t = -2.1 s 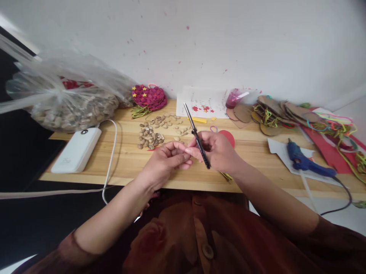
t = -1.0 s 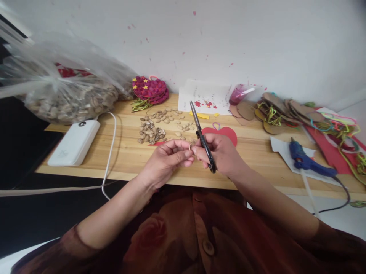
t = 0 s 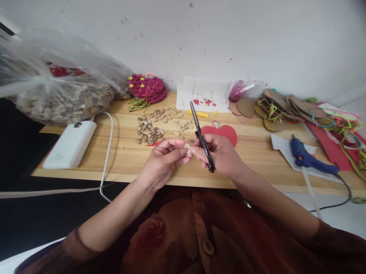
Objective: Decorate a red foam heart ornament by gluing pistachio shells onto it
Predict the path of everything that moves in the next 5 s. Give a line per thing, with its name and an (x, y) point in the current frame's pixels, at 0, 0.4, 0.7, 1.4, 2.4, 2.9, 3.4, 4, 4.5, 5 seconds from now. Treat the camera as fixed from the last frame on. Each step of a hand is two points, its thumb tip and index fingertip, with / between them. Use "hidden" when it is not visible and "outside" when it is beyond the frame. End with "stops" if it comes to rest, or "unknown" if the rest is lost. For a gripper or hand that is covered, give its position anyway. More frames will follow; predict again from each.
black scissors: (202, 139) (201, 140) (201, 142) (201, 155) (202, 155) (201, 155) (200, 156) (200, 157) stops
pistachio shell: (188, 148) (187, 147) (187, 147) (182, 144) (183, 144) (181, 148) (177, 153) stops
left hand: (188, 151)/(184, 145) (191, 152)/(187, 147) (189, 152)/(183, 146) (186, 147)/(180, 142) (185, 148)/(181, 146) (181, 150)/(178, 146) (178, 154)/(175, 148) (185, 155)/(178, 152) (186, 159)/(182, 155) (182, 159)/(178, 156)
right hand: (186, 153)/(196, 151) (186, 154)/(195, 151) (188, 154)/(199, 154) (194, 165)/(208, 161) (196, 162)/(210, 162) (194, 160)/(211, 160) (194, 161)/(211, 159) (195, 161)/(210, 157) (195, 164)/(208, 156) (196, 164)/(211, 159)

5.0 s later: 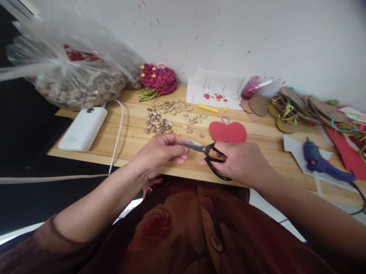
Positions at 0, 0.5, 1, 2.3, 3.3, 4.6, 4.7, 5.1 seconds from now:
black scissors: (209, 154) (209, 155) (209, 155) (249, 151) (261, 134) (249, 139) stops
left hand: (191, 151)/(187, 148) (187, 152)/(186, 149) (188, 154)/(186, 150) (176, 116)/(179, 119) (168, 121)/(172, 124) (167, 113)/(168, 114) (165, 118)/(167, 116) (166, 121)/(170, 122)
right hand: (204, 157)/(218, 155) (204, 158)/(218, 154) (204, 159)/(219, 157) (237, 150)/(247, 156) (244, 135)/(250, 138) (237, 141)/(244, 142) stops

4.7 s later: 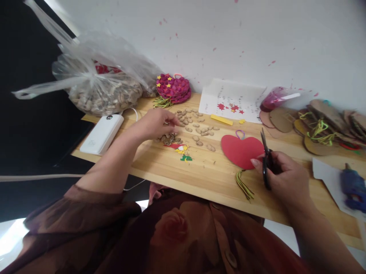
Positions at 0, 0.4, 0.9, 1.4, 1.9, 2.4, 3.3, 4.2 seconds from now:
left hand: (175, 129)/(178, 127) (176, 132)/(180, 132) (181, 130)/(182, 130) (174, 142)/(178, 141) (174, 126)/(175, 125) (172, 123)/(174, 122) (168, 120)/(171, 118) (165, 120)/(168, 117)

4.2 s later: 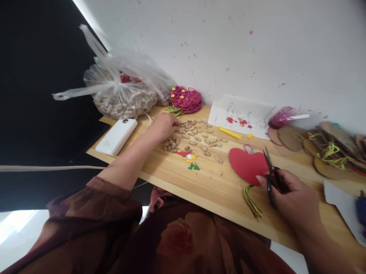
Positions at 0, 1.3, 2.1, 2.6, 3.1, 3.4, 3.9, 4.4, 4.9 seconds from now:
left hand: (175, 128)/(179, 126) (178, 128)/(182, 127) (172, 126)/(175, 125) (173, 127)/(177, 126) (177, 126)/(179, 125) (175, 124)/(177, 124) (176, 150)/(178, 149) (183, 141)/(181, 142) (182, 135)/(179, 138)

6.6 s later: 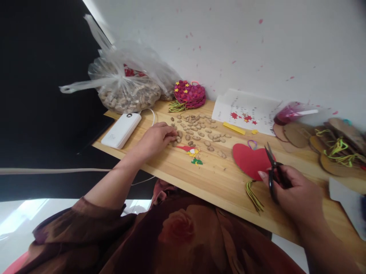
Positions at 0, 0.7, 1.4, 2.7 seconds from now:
left hand: (174, 137)/(176, 137) (166, 123)/(165, 123) (172, 122)/(176, 120) (194, 129)/(192, 115)

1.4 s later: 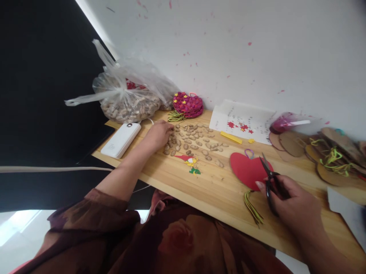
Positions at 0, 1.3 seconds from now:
left hand: (170, 131)/(174, 129) (192, 138)/(190, 124)

